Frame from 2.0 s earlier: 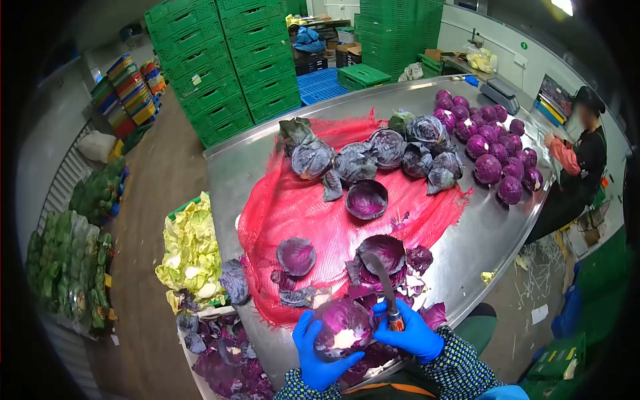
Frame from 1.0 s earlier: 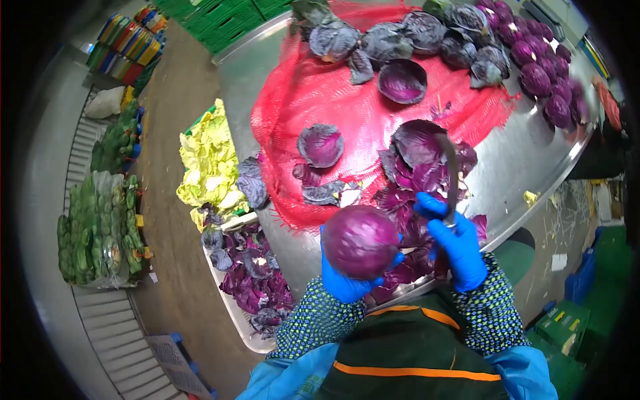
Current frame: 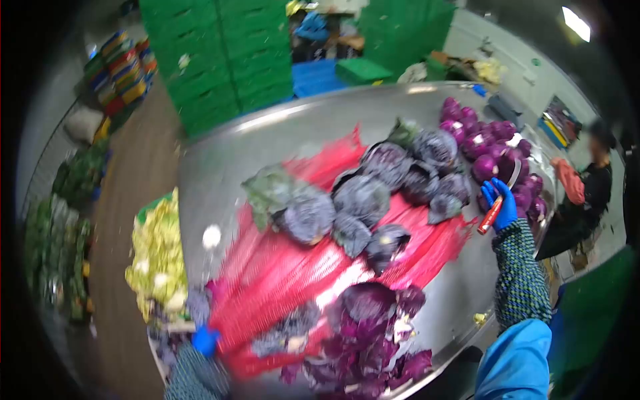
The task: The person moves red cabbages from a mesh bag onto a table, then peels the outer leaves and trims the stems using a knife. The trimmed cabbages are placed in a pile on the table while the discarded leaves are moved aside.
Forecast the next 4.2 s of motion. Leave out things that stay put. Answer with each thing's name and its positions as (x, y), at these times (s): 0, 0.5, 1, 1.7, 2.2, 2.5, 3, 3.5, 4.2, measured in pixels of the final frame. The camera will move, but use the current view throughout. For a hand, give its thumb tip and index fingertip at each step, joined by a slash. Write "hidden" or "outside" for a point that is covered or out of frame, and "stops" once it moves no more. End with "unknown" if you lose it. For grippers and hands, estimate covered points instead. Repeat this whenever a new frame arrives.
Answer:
curved knife with red handle: (503, 195) (437, 237) (314, 290) (332, 329) (343, 351) (349, 362) hidden hidden hidden
peeled red cabbage: (511, 168) (503, 158) stops
red cabbage head: (307, 216) (278, 244) (271, 295) (329, 353) (327, 357) (328, 356) (332, 349) (317, 346) (345, 376)
red cabbage head: (361, 200) (362, 228) stops
red mesh bag: (310, 260) (293, 245) stops
cupped purple cabbage leaf: (387, 247) (391, 255) (395, 264) stops
left hand: (215, 325)/(213, 325) (273, 234)/(263, 210) (268, 332)/(231, 292) (339, 375)/(314, 338) (338, 378)/(305, 342) (340, 373)/(308, 339) (345, 362)/(323, 325) (313, 348)/(298, 313) (314, 389)/(299, 360)
right hand: (501, 184)/(493, 180) (360, 270)/(355, 259) (294, 308)/(294, 276) (333, 346)/(347, 320) (382, 360)/(392, 338) (353, 377)/(359, 370) (348, 361)/(357, 353) (351, 354)/(358, 345) (377, 326)/(389, 288)

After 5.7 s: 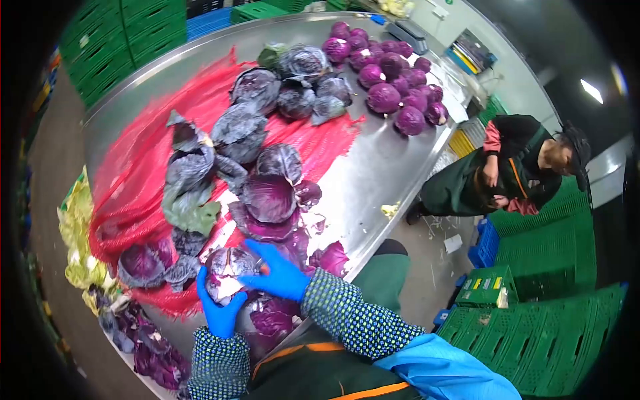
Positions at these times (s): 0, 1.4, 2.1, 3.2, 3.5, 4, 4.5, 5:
curved knife with red handle: hidden (276, 271) (247, 269) (251, 275) (232, 285) (305, 249) (283, 289) (246, 286)
red cabbage head: (231, 274) (237, 306) (234, 310) (203, 315) (201, 316) (203, 320) (235, 306) (243, 295)
left hand: (245, 297)/(205, 267) (257, 327)/(218, 289) (257, 328)/(213, 298) (237, 337)/(167, 317) (231, 337)/(161, 315) (176, 335)/(193, 307) (258, 326)/(211, 290) (261, 308)/(218, 282)
right hand: (246, 265)/(252, 242) (276, 291)/(270, 276) (249, 278)/(250, 261) (245, 296)/(250, 297) (230, 305)/(242, 301) (295, 267)/(298, 261) (275, 304)/(272, 288) (276, 298)/(255, 284)

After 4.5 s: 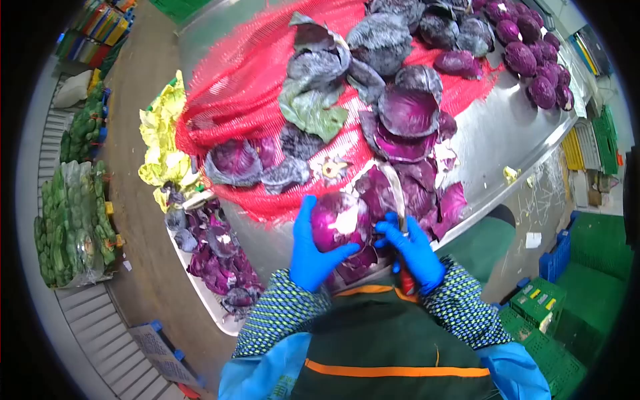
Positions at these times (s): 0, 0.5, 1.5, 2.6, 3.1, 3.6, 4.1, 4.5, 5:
curved knife with red handle: (401, 218) (363, 203) (392, 182) (413, 188) (416, 191) (420, 185) (410, 180) (506, 173) (538, 59)
red cabbage head: (341, 224) (353, 214) (322, 219) (326, 228) (309, 240) (296, 236) (314, 213) (504, 128) (545, 46)
left hand: (358, 254)/(318, 200) (368, 234)/(330, 192) (355, 255)/(302, 220) (329, 278)/(280, 201) (342, 286)/(275, 223) (250, 256)/(283, 210) (260, 204)/(303, 178) (418, 120)/(405, 75) (378, 41)/(364, 28)
right hand: (387, 233)/(386, 214) (391, 226)/(375, 204) (373, 221)/(369, 188) (381, 221)/(375, 196) (383, 199)/(386, 175) (408, 175)/(400, 171) (390, 215)/(379, 171) (532, 137)/(513, 115) (543, 45)/(532, 36)

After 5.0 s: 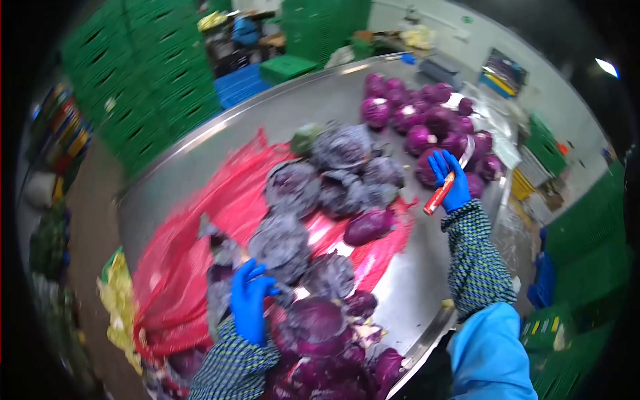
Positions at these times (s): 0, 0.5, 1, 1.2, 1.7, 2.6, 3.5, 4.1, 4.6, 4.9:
curved knife with red handle: (451, 178) (412, 269) (334, 381) (315, 394) (310, 370) (289, 380) (303, 385) (332, 375) (323, 398) (349, 354)
red cabbage head: (457, 152) (456, 172) (456, 172) (456, 172) hidden hidden hidden hidden hidden hidden
red cabbage head: (279, 248) (271, 284) (282, 399) (286, 394) (275, 388) (299, 398) outside (302, 395) (308, 399) (315, 399)
bunch of grey-green outer leaves: (224, 275) (223, 290) (239, 285) stops
left hand: (265, 281)/(252, 261) (238, 281)/(271, 269) outside/(261, 390) outside/(260, 386) outside/(245, 376) outside outside/(288, 398) outside/(277, 378) outside/(288, 392) outside/(297, 398)
right hand: (455, 158)/(441, 150) (279, 302)/(272, 272) outside/(328, 378) outside/(324, 397) (313, 387)/(314, 378) (308, 390)/(299, 374) outside/(301, 390) (324, 395)/(327, 369) outside/(326, 397) (353, 367)/(351, 348)

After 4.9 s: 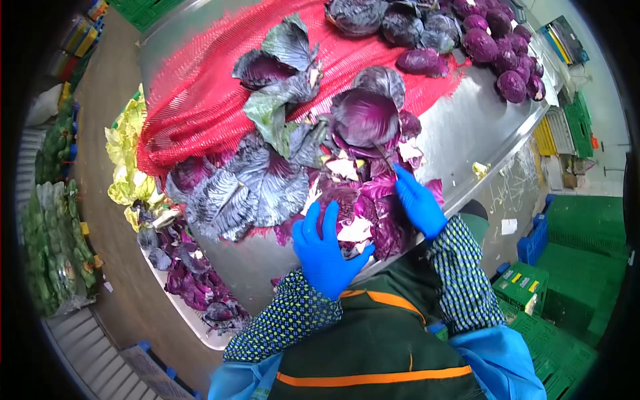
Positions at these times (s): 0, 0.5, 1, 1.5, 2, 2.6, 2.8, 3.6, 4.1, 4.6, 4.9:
curved knife with red handle: (392, 168) (386, 135) (343, 214) (354, 188) (359, 240) (338, 196) (355, 209) (337, 228) (377, 109) (319, 221) (334, 206)
red cabbage head: (345, 220) (325, 244) (327, 240) (322, 254) (325, 253) (321, 243) (321, 253) (312, 254) (317, 249) (313, 229) (308, 237)
dark purple cabbage leaf: hidden hidden hidden hidden hidden hidden hidden hidden (349, 84) (337, 56) (337, 56)
left hand: (365, 248)/(332, 202) (336, 254)/(317, 212) (349, 258)/(303, 210) (337, 280)/(281, 238) (317, 251)/(300, 225) (263, 235)/(272, 234) (280, 234)/(292, 228) (275, 213)/(280, 210) (324, 284)/(313, 229) (333, 257)/(288, 206) (330, 264)/(288, 212)
right hand: (395, 185)/(394, 163) (370, 130)/(372, 126) (353, 232)/(350, 207) (341, 206)/(343, 201) (346, 248)/(349, 211) (336, 209)/(339, 192) (346, 225)/(345, 225) (335, 240)/(329, 221) (367, 107)/(373, 103) (350, 241)/(331, 222) (329, 217)/(340, 185)

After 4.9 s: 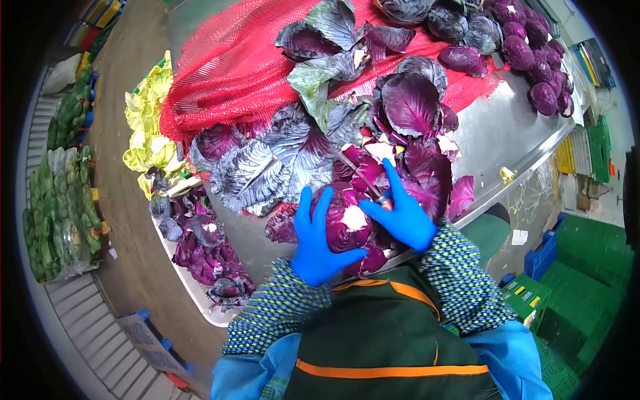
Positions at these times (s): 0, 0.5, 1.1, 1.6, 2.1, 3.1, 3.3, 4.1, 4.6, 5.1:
curved knife with red handle: (372, 190) (403, 190) (403, 170) (448, 170) (399, 209) (409, 178) (426, 184) (401, 211) (387, 186) (358, 213)
red cabbage head: (342, 220) (316, 213) (300, 222) (300, 229) (321, 209) (327, 251) (312, 247) (351, 222) (359, 227) (346, 229)
left hand: (360, 251)/(325, 191) (346, 254)/(314, 225) (321, 257)/(253, 209) (292, 274)/(251, 215) (345, 254)/(247, 190) (329, 302)/(304, 220) (297, 237)/(309, 200) (361, 260)/(331, 197) (369, 257)/(337, 205) (360, 256)/(325, 200)
right hand: (366, 201)/(379, 169) (379, 214)/(373, 177) (381, 192)/(381, 157) (415, 190)/(421, 177) (358, 253)/(368, 185) (388, 214)/(380, 196) (402, 200)/(403, 181) (402, 234)/(402, 203) (392, 199)/(393, 173) (383, 239)/(370, 216)

